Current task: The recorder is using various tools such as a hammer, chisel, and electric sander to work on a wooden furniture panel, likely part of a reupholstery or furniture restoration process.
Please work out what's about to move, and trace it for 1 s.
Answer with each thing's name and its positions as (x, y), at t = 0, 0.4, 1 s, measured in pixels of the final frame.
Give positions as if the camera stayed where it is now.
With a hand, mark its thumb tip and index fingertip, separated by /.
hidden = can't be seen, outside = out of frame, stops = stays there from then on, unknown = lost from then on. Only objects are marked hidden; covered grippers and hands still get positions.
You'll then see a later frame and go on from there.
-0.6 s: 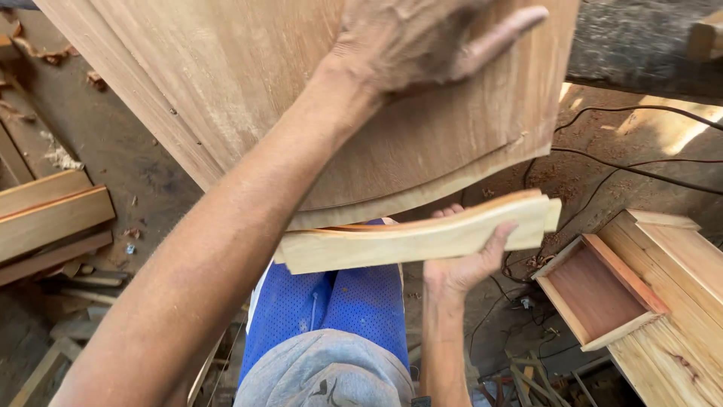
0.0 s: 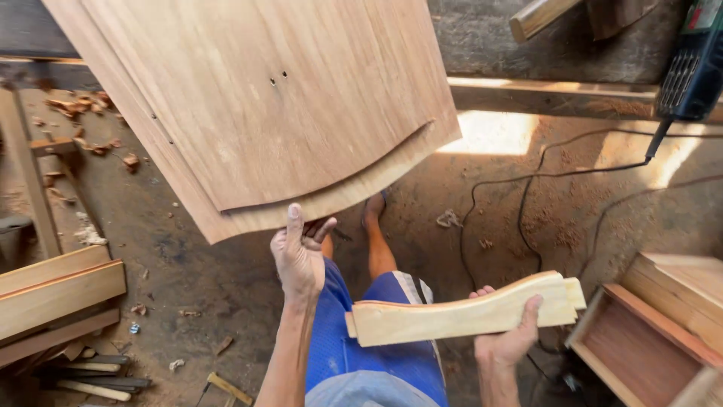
stacked plywood panels with curved edge: (271, 79) outside (243, 37)
bundle of curved pale wooden rails: (465, 314) (497, 290) (461, 298)
left hand: (291, 211)/(307, 221) (50, 197)/(137, 246) (265, 203)/(288, 233)
right hand: (544, 301)/(506, 284) (558, 278)/(522, 263) (591, 297)/(516, 289)

